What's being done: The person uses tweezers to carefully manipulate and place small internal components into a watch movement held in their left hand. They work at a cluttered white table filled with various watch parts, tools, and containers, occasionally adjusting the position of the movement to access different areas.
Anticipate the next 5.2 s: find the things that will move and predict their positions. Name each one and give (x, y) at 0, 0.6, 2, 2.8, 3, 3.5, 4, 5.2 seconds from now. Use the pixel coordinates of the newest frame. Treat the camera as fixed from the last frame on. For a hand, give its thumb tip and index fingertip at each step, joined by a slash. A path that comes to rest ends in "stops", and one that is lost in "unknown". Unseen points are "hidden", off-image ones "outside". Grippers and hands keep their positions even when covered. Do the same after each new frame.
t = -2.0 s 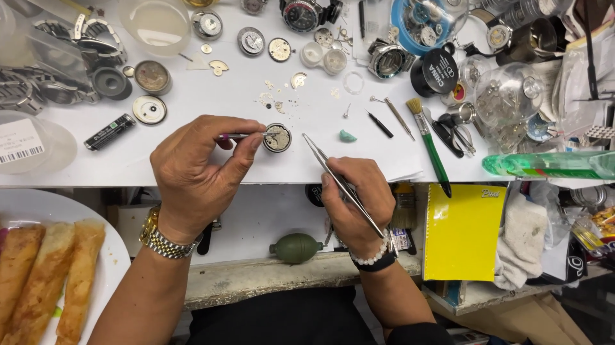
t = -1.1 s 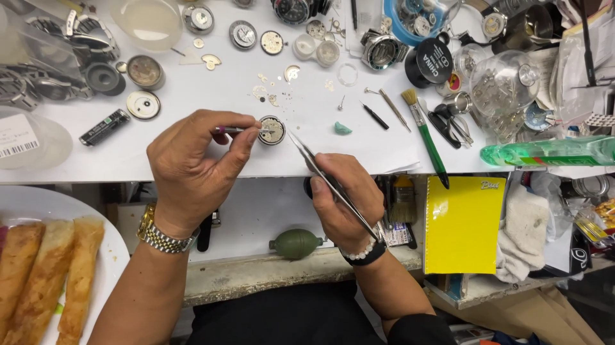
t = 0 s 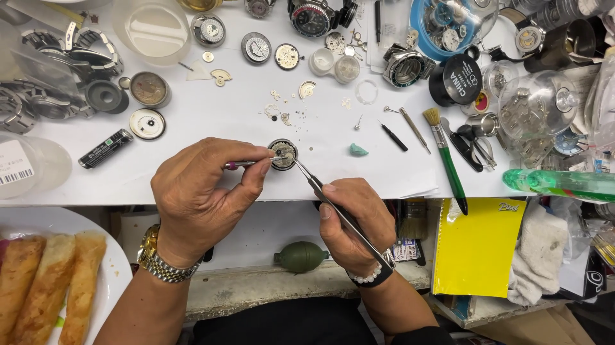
steel tweezers: (343, 212) (335, 214) (326, 219) (330, 216) (329, 218) (328, 217) (330, 217) (349, 219)
right hand: (326, 205)/(327, 192) (322, 205)/(322, 193) (316, 206)/(315, 198) (320, 208)/(325, 198) (319, 206)/(320, 201) (317, 205)/(317, 196) (318, 207)/(321, 201) (334, 211)/(346, 208)

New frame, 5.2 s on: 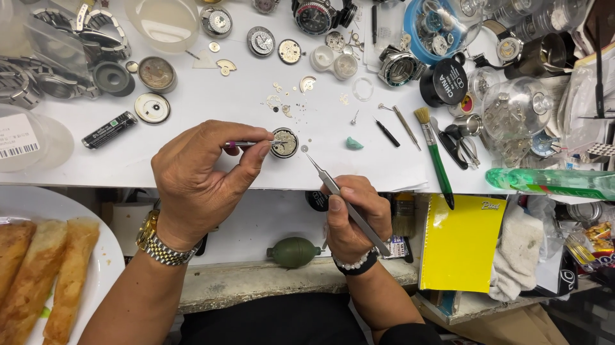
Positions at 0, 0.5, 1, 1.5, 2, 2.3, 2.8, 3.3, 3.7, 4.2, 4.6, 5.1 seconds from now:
steel tweezers: (348, 204) (339, 203) (340, 203) (330, 202) (327, 203) stops
tiny silver watch gear: (305, 148) (293, 146) (291, 146) hidden hidden hidden hidden hidden hidden hidden hidden hidden
right hand: (334, 196)/(345, 194) (323, 195)/(334, 191) (324, 195)/(335, 188) (316, 194)/(322, 191) (314, 193)/(318, 194) stops

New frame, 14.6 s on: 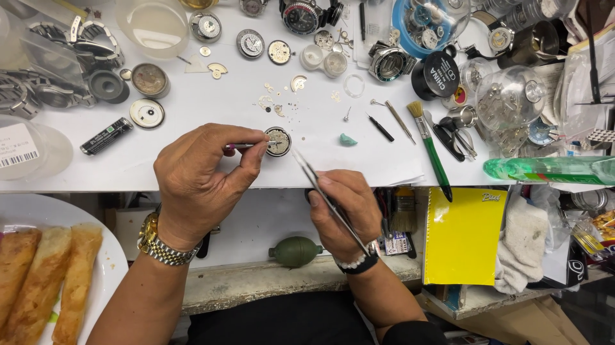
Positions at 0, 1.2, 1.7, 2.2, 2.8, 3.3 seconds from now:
right hand: (315, 192)/(324, 181) (322, 196)/(327, 184) (308, 194)/(315, 181) stops

